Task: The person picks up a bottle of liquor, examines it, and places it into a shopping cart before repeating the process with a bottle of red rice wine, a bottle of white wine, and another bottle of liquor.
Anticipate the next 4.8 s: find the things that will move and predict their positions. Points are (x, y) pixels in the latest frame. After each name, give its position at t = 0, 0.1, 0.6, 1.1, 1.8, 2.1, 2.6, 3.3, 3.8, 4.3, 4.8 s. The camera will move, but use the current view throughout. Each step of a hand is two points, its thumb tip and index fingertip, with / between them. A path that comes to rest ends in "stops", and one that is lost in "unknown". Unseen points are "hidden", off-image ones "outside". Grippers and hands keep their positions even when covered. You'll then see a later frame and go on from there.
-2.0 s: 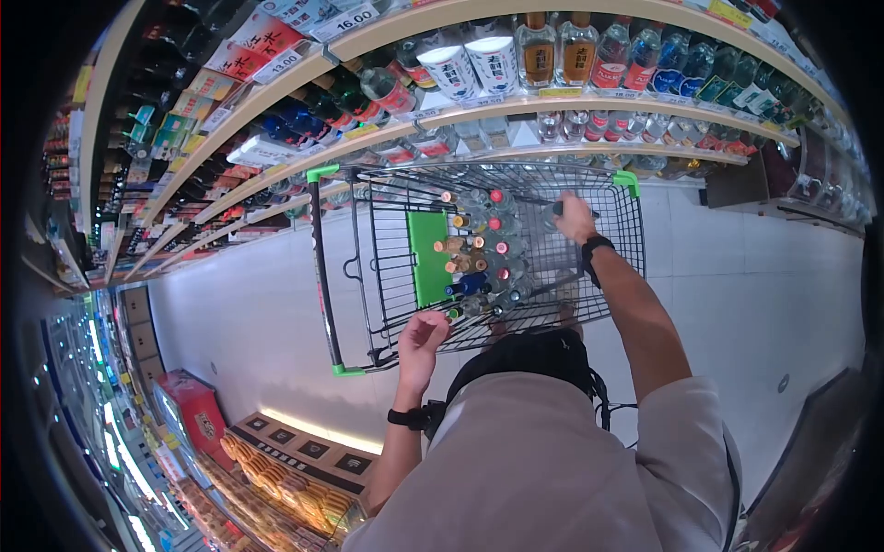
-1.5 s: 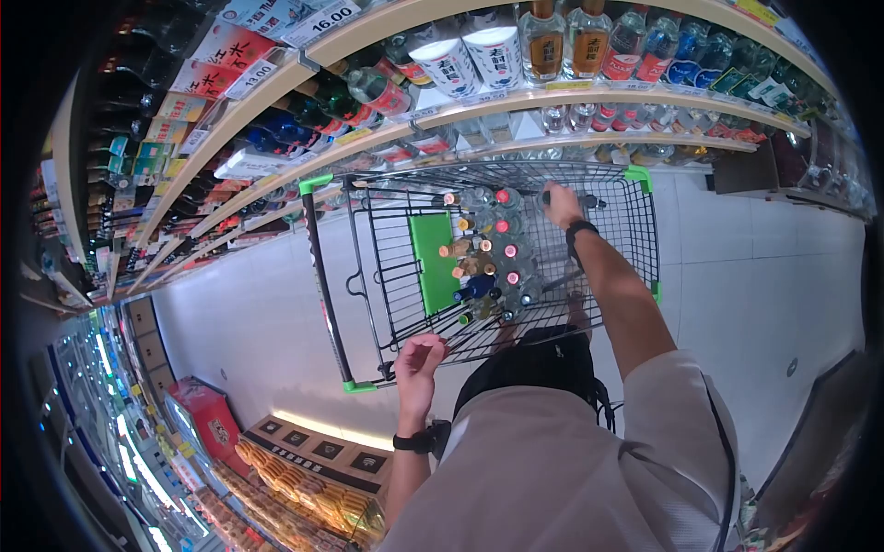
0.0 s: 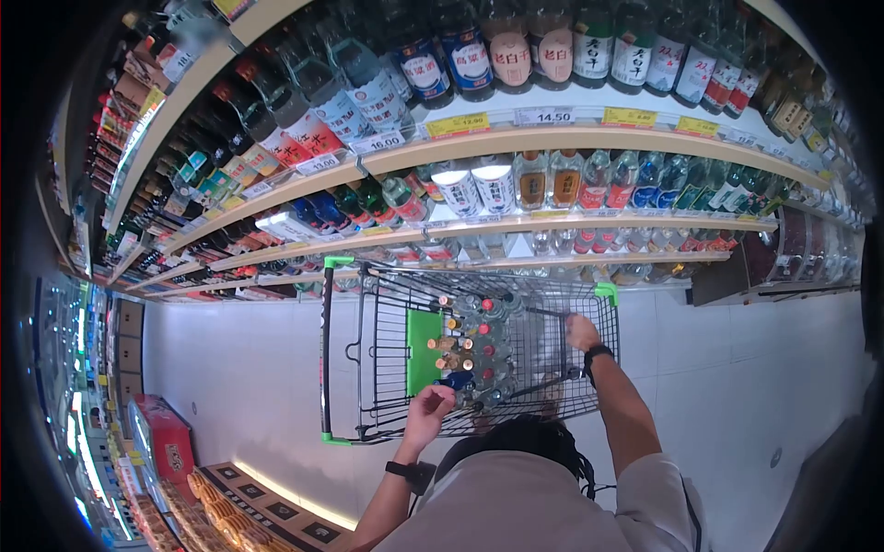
wire shopping cart with green trim: (472, 348) (472, 348) (472, 348) (470, 348) (467, 343) (463, 348) (442, 346) (407, 349) (392, 351) (385, 348) (372, 340)
left hand: (451, 399)/(451, 395) (460, 399)/(459, 395) (509, 413)/(506, 406) (449, 427)/(445, 420) (342, 414)/(334, 395) (325, 419)/(327, 401) (304, 407)/(309, 404) (272, 409)/(275, 398) (259, 402)/(261, 387) (262, 398)/(256, 385) (338, 388)/(335, 382)
right hand: (569, 333)/(568, 325) (589, 344)/(588, 334) (610, 379)/(611, 370) (613, 379)/(621, 353) (596, 397)/(620, 379) (588, 396)/(612, 385) (562, 407)/(591, 388) (526, 411)/(543, 396) (492, 411)/(517, 397) (492, 410)/(503, 400) (476, 300)/(487, 303)

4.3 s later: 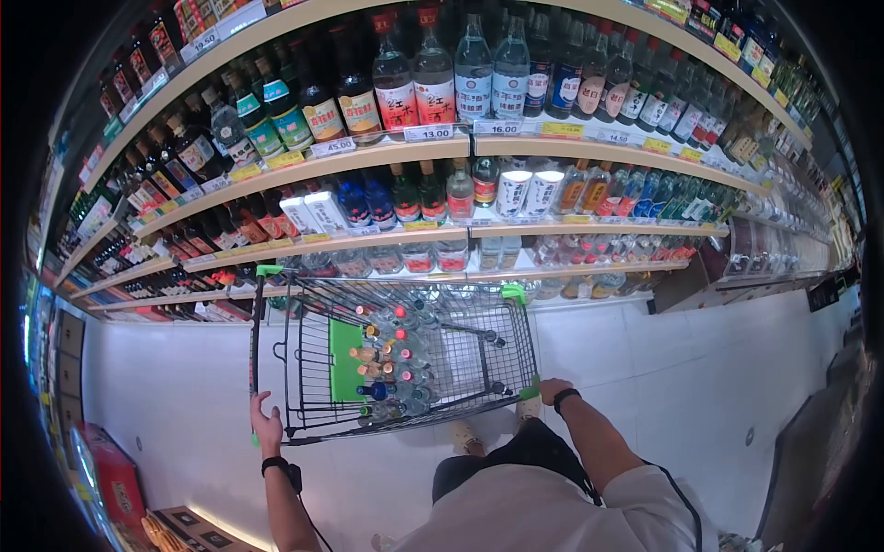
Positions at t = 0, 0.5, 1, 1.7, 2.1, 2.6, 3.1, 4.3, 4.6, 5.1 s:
wire shopping cart with green trim: (401, 356) (379, 350) stops
clear liquor bottle with pale blue label: (510, 75) (510, 75) (510, 75) (529, 75) (580, 70) (473, 188) (395, 237) (335, 244) (312, 257) (267, 265)
left hand: (273, 412)/(266, 395) (424, 369)/(419, 363) (505, 362)/(501, 356) (518, 351)/(515, 344) (519, 342)/(514, 334) (443, 291)/(430, 265) (405, 321)/(365, 287) (308, 315)/(324, 283) (275, 308)/(320, 304) (258, 325)/(298, 326)
right hand: (536, 397)/(540, 388) (541, 280)/(546, 284) (526, 46)/(536, 34) (529, 51)/(531, 40) (590, 53)/(585, 35) (485, 113)/(477, 107) (375, 162)/(373, 169) (288, 180)/(311, 167) (275, 176)/(274, 171) (210, 208)/(230, 185)

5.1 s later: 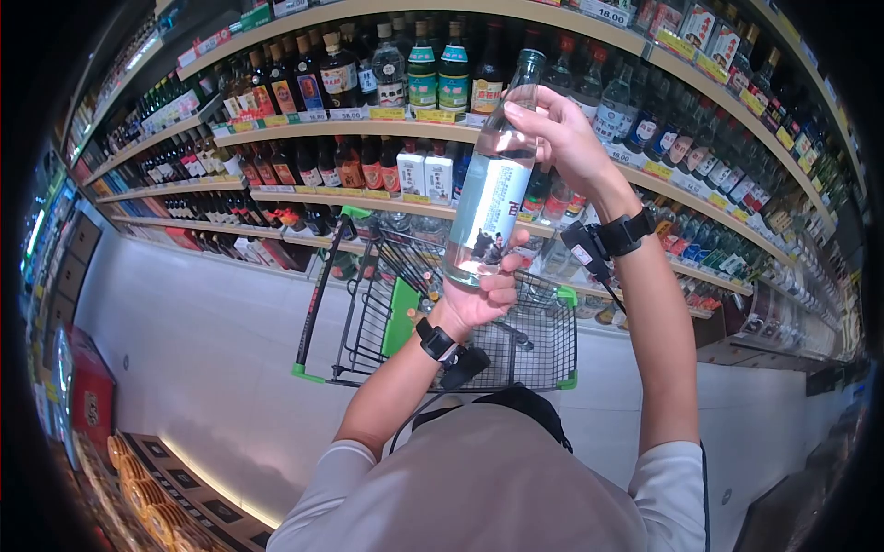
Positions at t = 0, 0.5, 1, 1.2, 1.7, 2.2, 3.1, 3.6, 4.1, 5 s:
clear liquor bottle with pale blue label: (497, 179) (511, 179) (534, 214) (531, 227) (538, 297) (540, 331) (508, 333) (490, 316) (484, 309) (479, 311)
left hand: (458, 228)/(522, 234) (468, 219)/(519, 225) (495, 260)/(506, 238) (532, 298)/(515, 239) (528, 345)/(521, 313) (442, 345)/(447, 347) (491, 348)/(491, 349) (492, 347)/(491, 347) (493, 346)/(491, 347) (473, 347)/(473, 347)
right hand: (509, 110)/(506, 105) (522, 104)/(527, 117) (535, 154)/(540, 157) (527, 217)/(532, 183) (535, 271)/(548, 266) (541, 334)/(549, 327) (508, 329)/(512, 323) (491, 316)/(491, 307) (484, 307)/(484, 300) (484, 317)/(490, 303)

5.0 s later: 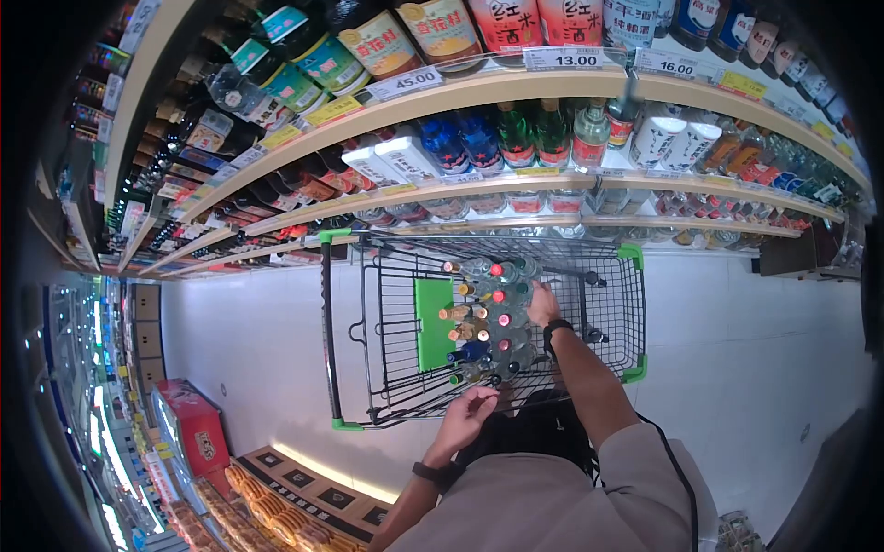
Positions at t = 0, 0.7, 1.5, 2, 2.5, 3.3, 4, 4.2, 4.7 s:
clear liquor bottle with pale blue label: (633, 18) (633, 18) (633, 18) outside outside (400, 383) (375, 458) (361, 472) (386, 402)
left hand: (493, 401)/(496, 395) (425, 406)/(430, 397) (472, 383)/(476, 376) (489, 398)/(493, 390) (472, 391)/(477, 381) (384, 424)/(412, 354) (340, 421)/(459, 434) (353, 432)/(466, 467) (420, 464)/(388, 361)
right hand: (529, 303)/(534, 281) (565, 387)/(571, 384) (672, 20)/(688, 10) outside unknown

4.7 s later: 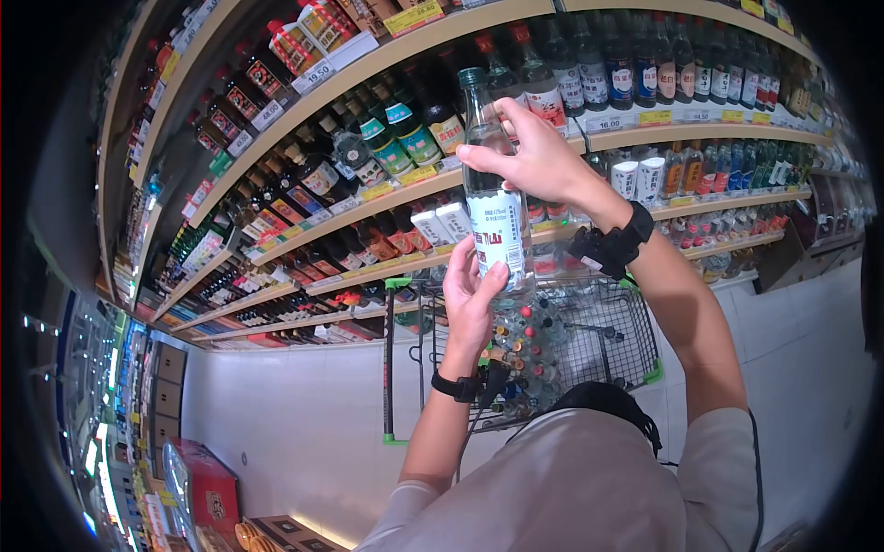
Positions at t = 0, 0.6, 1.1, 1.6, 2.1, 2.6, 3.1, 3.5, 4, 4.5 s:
clear liquor bottle with pale blue label: (493, 197) (491, 218) (520, 214) (534, 225) (544, 248) (563, 288) (582, 303) (586, 335) (576, 350) (557, 351)
left hand: (500, 263)/(482, 230) (464, 269)/(512, 245) (544, 279)/(508, 250) (559, 291)/(516, 254) (558, 308)/(544, 268) (570, 348)/(553, 306) (574, 355)/(563, 321) (525, 365)/(522, 354) (502, 374)/(502, 368) (498, 379)/(497, 374)
right hand: (469, 149)/(483, 122) (478, 139)/(472, 141) (496, 136)/(494, 143) (509, 148)/(519, 155) (518, 171)/(523, 173) (557, 230)/(567, 238) (575, 252)/(585, 266) (586, 334)/(592, 324) (578, 348)/(580, 339) (562, 350)/(563, 339)

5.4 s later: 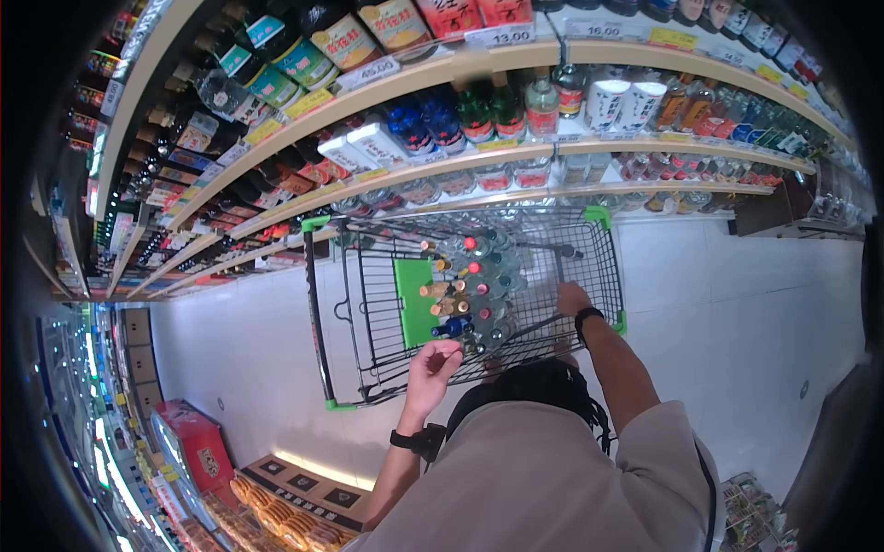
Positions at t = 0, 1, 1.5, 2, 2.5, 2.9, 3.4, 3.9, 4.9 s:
red-capped rice wine bottle with red label: (501, 7) (501, 7) outside outside outside (449, 144) (410, 162) (361, 156) (377, 124)
left hand: (459, 354)/(458, 348) (489, 348)/(487, 338) (455, 359)/(451, 347) (432, 372)/(432, 363) (423, 352)/(429, 342) (337, 281)/(355, 245) (334, 340)/(348, 257) (335, 353)/(289, 285) (233, 328)/(282, 229)
right hand: (561, 298)/(561, 293) (650, 101)/(646, 86) outside outside outside (335, 94)/(357, 67) (229, 142)/(248, 138) (176, 212)/(189, 193) (134, 215)/(160, 127)

